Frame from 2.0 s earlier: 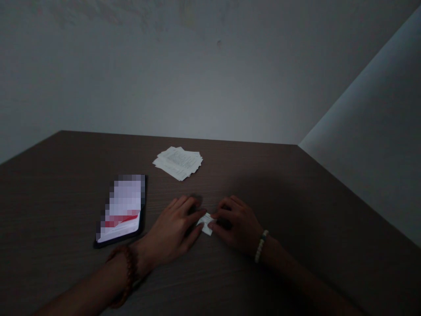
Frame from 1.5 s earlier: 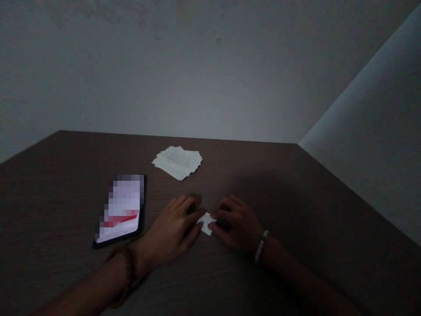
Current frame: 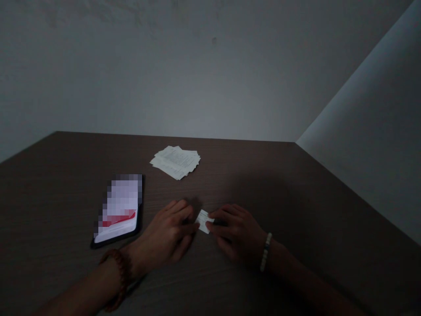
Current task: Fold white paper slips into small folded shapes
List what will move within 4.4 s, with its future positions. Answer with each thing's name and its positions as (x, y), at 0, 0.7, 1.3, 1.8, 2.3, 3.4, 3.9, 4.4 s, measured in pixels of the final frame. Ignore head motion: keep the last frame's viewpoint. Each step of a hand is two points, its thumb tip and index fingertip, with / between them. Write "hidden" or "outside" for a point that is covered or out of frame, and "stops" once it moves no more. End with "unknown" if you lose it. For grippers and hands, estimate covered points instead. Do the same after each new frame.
left hand: (190, 232)/(200, 234) (190, 229)/(206, 213) (188, 235)/(195, 235) (197, 223)/(204, 216) (197, 221)/(202, 216) (193, 231)/(209, 231) (206, 242)/(209, 231) (205, 232)/(209, 231)
right hand: (218, 236)/(206, 230) (217, 237)/(206, 230) (217, 237)/(206, 229) (217, 235)/(206, 230) (210, 231)/(208, 230) (218, 234)/(213, 233) (216, 234)/(211, 231) (214, 229)/(213, 228)

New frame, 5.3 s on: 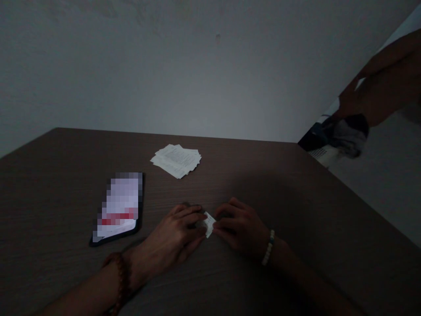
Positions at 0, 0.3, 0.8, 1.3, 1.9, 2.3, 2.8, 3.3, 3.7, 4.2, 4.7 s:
left hand: (201, 235)/(209, 236) (202, 235)/(211, 236) (202, 231)/(209, 228) (201, 227)/(200, 232) (200, 225)/(202, 222) (201, 223)/(201, 226) (200, 221)/(195, 226) (198, 222)/(203, 222) (201, 223)/(205, 219) (202, 224)/(204, 220) (201, 226)/(197, 230)
right hand: (216, 230)/(215, 230) (216, 232)/(215, 231) (215, 229)/(215, 227) (215, 228)/(218, 227) (217, 222)/(218, 224) (216, 221)/(217, 222) (214, 220)/(218, 222) (213, 220)/(217, 222) (213, 219)/(217, 222) (211, 224)/(214, 222) (210, 227)/(213, 225)

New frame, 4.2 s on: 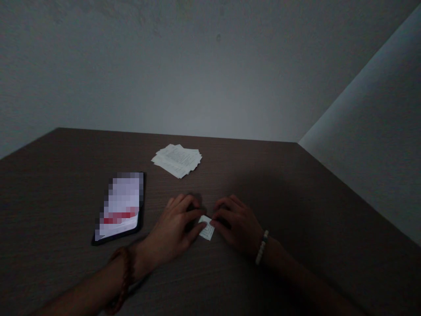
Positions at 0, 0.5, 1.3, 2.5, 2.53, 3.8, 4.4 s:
left hand: (203, 223)/(205, 219) (202, 226)/(198, 229) (202, 221)/(202, 216) (195, 225)/(210, 223) (195, 227)/(210, 225) (189, 235)/(206, 232) (192, 235)/(211, 227)
right hand: (212, 223)/(215, 221) (211, 226)/(213, 224) (210, 222)/(214, 222) (216, 216)/(213, 221) (216, 215)/(213, 220) (220, 236)/(212, 239) (220, 234)/(211, 235)

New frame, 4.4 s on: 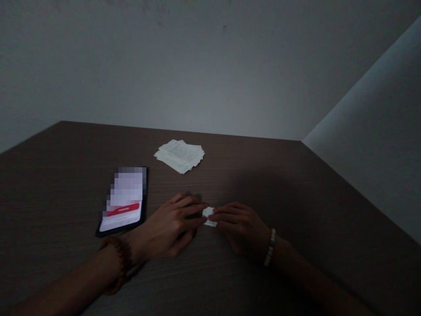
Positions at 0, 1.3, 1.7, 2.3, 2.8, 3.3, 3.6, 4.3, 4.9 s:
left hand: (195, 229)/(214, 222) (196, 232)/(217, 217) (197, 232)/(217, 218) (198, 233)/(215, 218) (196, 231)/(216, 217) (196, 232)/(215, 218) (197, 232)/(216, 218) (194, 235)/(210, 230) (196, 230)/(210, 225)
right hand: (223, 229)/(213, 230) (224, 226)/(220, 229) (225, 224)/(221, 227) (224, 225)/(219, 223) (223, 225)/(219, 226) (224, 226)/(218, 225) (224, 225)/(217, 224) (222, 225)/(212, 217) (222, 226)/(212, 217)

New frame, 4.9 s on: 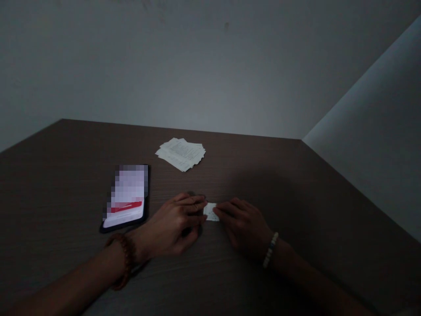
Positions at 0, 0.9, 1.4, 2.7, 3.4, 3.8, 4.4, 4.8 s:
left hand: (198, 226)/(212, 221) (192, 222)/(210, 214) (194, 222)/(211, 213) (202, 212)/(206, 211) (202, 212)/(203, 209) (200, 215)/(208, 215) (201, 222)/(210, 220) (202, 226)/(209, 221)
right hand: (223, 222)/(213, 214) (222, 226)/(203, 218) (227, 227)/(209, 214) (216, 214)/(215, 209) (219, 212)/(219, 213) (222, 213)/(214, 214) (222, 220)/(209, 214) (222, 220)/(210, 214)

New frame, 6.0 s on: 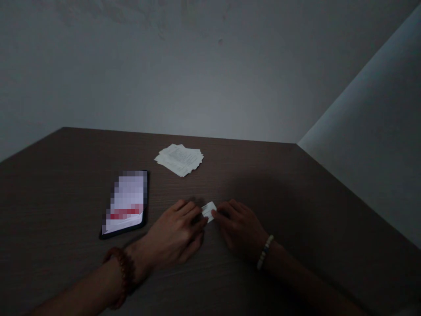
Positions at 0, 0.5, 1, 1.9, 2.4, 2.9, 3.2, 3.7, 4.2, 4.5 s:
small folded white paper slip: (209, 212) (209, 212) (210, 212) (209, 214) (203, 219) (203, 221) stops
left hand: (202, 233)/(207, 226) (201, 233)/(203, 227) (202, 235)/(207, 226) (202, 220)/(206, 219) (205, 221)/(207, 211) (199, 220)/(204, 220) (198, 219)/(203, 221) (197, 221)/(200, 221) (203, 230)/(204, 225) (203, 230)/(202, 230)
right hand: (221, 224)/(211, 216) (221, 223)/(219, 222) (219, 220)/(220, 221) (213, 216)/(214, 212) (210, 221)/(210, 214) (213, 218)/(213, 218) (213, 218)/(211, 219) (213, 218)/(211, 221) (214, 220)/(208, 220) (216, 222)/(207, 223)

